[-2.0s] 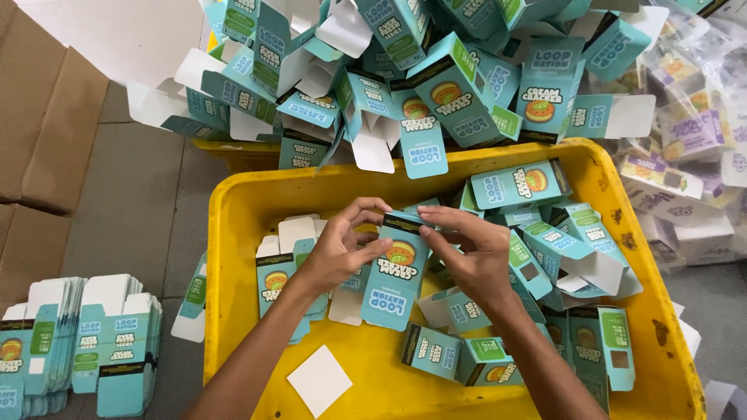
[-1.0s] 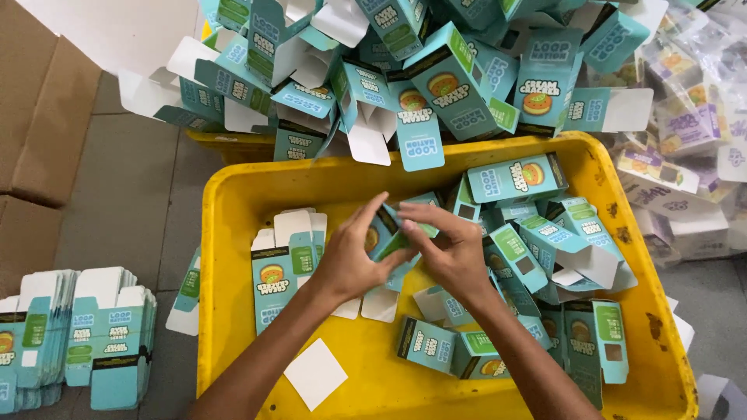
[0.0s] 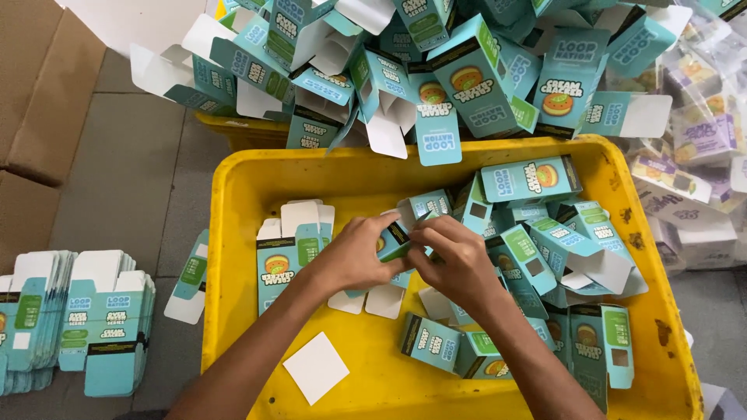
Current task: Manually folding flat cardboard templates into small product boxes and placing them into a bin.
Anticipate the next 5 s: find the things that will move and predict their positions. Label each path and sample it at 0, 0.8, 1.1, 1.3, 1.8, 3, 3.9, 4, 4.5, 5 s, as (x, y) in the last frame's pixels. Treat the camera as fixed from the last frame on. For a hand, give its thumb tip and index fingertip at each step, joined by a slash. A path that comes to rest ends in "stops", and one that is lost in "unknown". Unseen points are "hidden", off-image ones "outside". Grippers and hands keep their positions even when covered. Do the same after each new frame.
teal cream cracker box: (393, 241) (384, 222) (373, 231) (374, 232) (375, 232) (392, 222) (396, 224) (398, 220) (448, 230) (545, 360)
teal box with green side panel: hidden hidden hidden hidden hidden hidden hidden hidden (389, 270) (417, 238)
left hand: (402, 265)/(399, 244) (402, 234)/(402, 179) (398, 220)/(404, 180) (399, 225)/(404, 188) (401, 228)/(397, 186) (413, 233)/(421, 204) (420, 234)/(427, 215) (422, 235)/(428, 213) (363, 194)/(350, 160) (264, 141)/(267, 143)
right hand: (407, 241)/(407, 237) (418, 230)/(415, 216) (419, 232)/(418, 219) (417, 235)/(418, 222) (417, 237)/(417, 222) (416, 231)/(421, 218) (411, 233)/(416, 227) (415, 232)/(420, 221) (510, 179)/(498, 183) (344, 306)/(327, 265)

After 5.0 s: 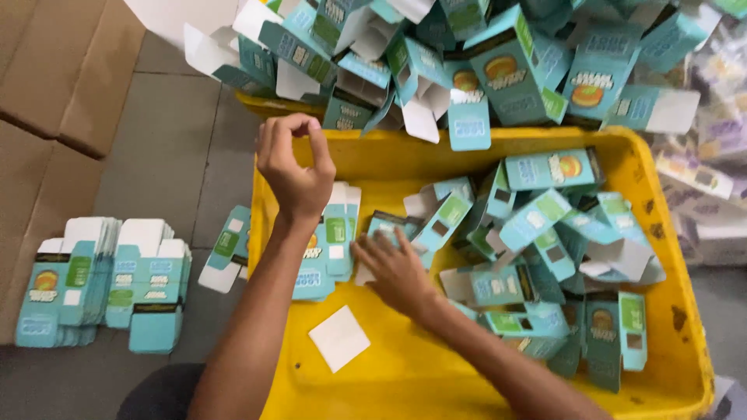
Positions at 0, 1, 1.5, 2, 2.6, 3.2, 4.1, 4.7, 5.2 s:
teal cream cracker box: (324, 246) (350, 255) (451, 213) (466, 248) (463, 238) (464, 248) (442, 254) stops
teal box with green side panel: (442, 223) (470, 236) stops
left hand: (313, 120)/(315, 122) (360, 149)/(357, 172) (436, 205)/(442, 197) (451, 263)/(462, 210) (461, 245)/(443, 178) (451, 228)/(452, 162) (439, 238)/(453, 178) (438, 241)/(461, 193) (437, 227)/(455, 187)
right hand: (367, 285)/(354, 245) (371, 249)/(379, 243) (444, 212)/(484, 174) (453, 220)/(455, 203) (469, 211)/(501, 177) (479, 215)/(493, 176) (466, 225)/(469, 197) (470, 220)/(466, 203) (462, 231)/(463, 194)

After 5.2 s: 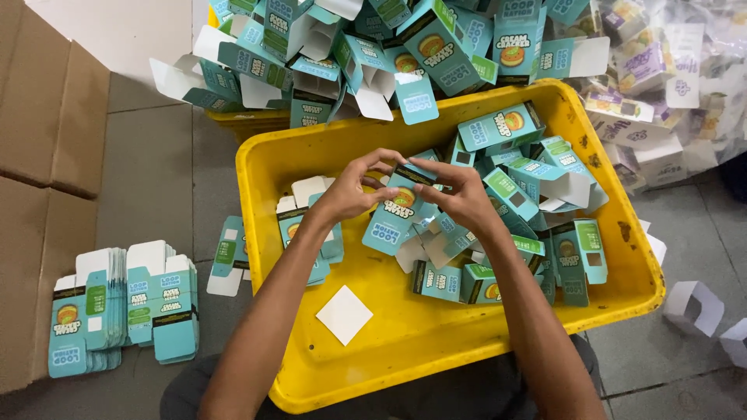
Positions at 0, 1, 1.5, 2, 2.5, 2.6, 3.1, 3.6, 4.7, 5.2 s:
teal cream cracker box: (399, 207) (505, 132) stops
teal cream cracker box: (300, 233) (300, 233) (327, 218) (352, 162) (358, 187) (360, 182) (378, 185) (378, 212) (367, 202) (356, 198)
left hand: (398, 191)/(406, 154) (329, 128)/(325, 166) (333, 136)/(322, 172) (384, 160)/(391, 147) (383, 192)/(383, 182) (392, 193)/(381, 178) (381, 165)/(350, 109) (393, 195)/(390, 133) (385, 181)/(376, 130) (377, 165)/(376, 128)
right hand: (418, 189)/(414, 159) (353, 223)/(363, 221) (356, 218)/(357, 212) (377, 175)/(396, 139) (377, 164)/(382, 150) (376, 160)/(391, 131) (379, 150)/(411, 109) (394, 149)/(400, 185) (394, 155)/(386, 136) (380, 164)/(378, 129)

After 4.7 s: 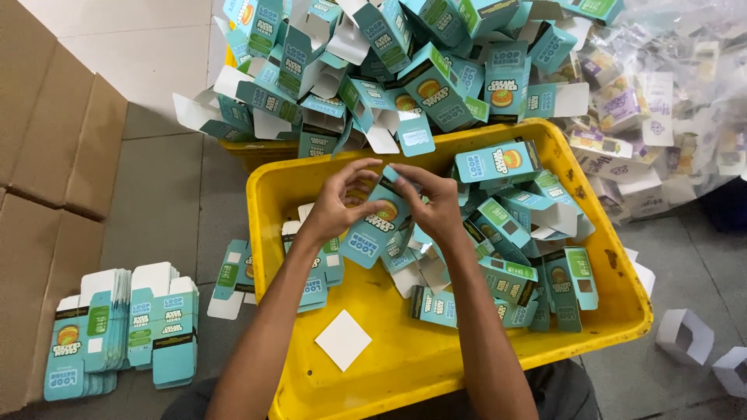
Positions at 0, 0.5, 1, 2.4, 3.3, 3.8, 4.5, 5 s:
teal cream cracker box: (378, 218) (369, 214) (364, 213) (370, 217) (534, 241) stops
teal cream cracker box: (315, 265) (315, 265) (315, 265) (315, 265) (315, 265) (339, 242) (365, 197) (362, 199)
left hand: (388, 206)/(380, 160) (381, 191)/(381, 159) (376, 183)/(374, 162) (366, 174)/(373, 169) (288, 156)/(316, 166) (295, 158)/(317, 170) (375, 198)/(383, 195) (381, 196)/(360, 189)
right hand: (397, 182)/(390, 165) (385, 190)/(383, 159) (382, 190)/(387, 165) (385, 183)/(390, 176) (330, 242)/(346, 225) (366, 235)/(367, 232) (377, 196)/(358, 154) (381, 188)/(400, 137)

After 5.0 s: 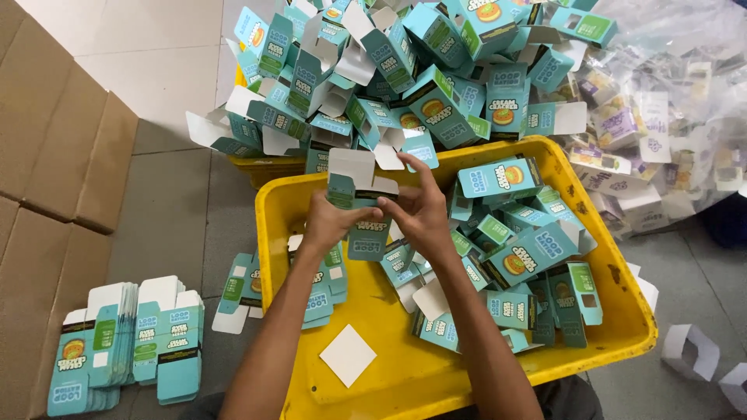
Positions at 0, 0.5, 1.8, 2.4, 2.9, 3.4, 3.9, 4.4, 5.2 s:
teal cream cracker box: (364, 215) (383, 220) (381, 234) (380, 231) (375, 235) (370, 236) (372, 237) (523, 293) (523, 293)
left hand: (383, 210)/(362, 204) (386, 218)/(361, 158) (386, 225)/(377, 175) (384, 218)/(376, 178) (383, 222)/(376, 179) (382, 211)/(379, 174) (376, 204)/(373, 177) (274, 174)/(303, 181) (322, 176)/(330, 190)
right hand: (382, 203)/(401, 154) (388, 194)/(395, 161) (400, 200)/(393, 186) (389, 205)/(391, 172) (401, 192)/(392, 179) (397, 190)/(387, 179) (386, 202)/(385, 179) (348, 246)/(356, 227) (340, 269)/(339, 255)

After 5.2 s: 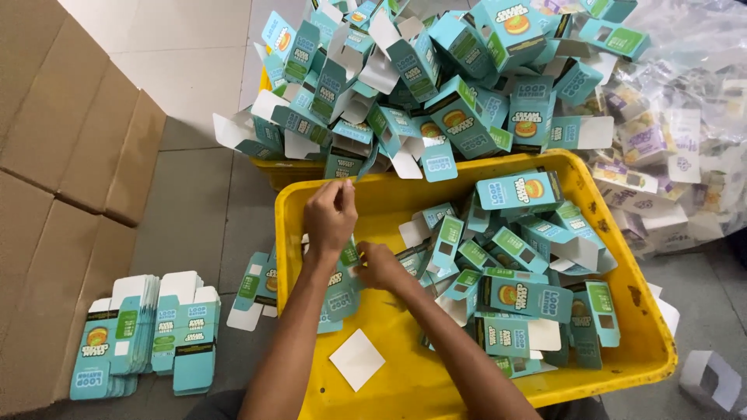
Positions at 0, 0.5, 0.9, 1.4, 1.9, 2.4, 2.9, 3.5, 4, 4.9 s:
teal cream cracker box: (340, 280) (412, 213) (455, 223) (440, 254) (437, 231) (438, 249) stops
left hand: (346, 181)/(352, 194) (379, 211)/(384, 189) (432, 232)/(437, 223) (424, 248)/(422, 241) (421, 229)/(396, 187) (417, 235)/(425, 201) (420, 241)/(408, 210) (419, 243)/(423, 213) (416, 239)/(420, 214) (410, 234)/(414, 213)
right hand: (356, 271)/(355, 257) (424, 228)/(425, 215) (433, 237)/(469, 184) (429, 237)/(436, 220) (432, 232)/(443, 194) (431, 248)/(444, 242) (436, 236)/(428, 227) (444, 234)/(433, 218) (436, 241)/(428, 212) (438, 232)/(432, 208)

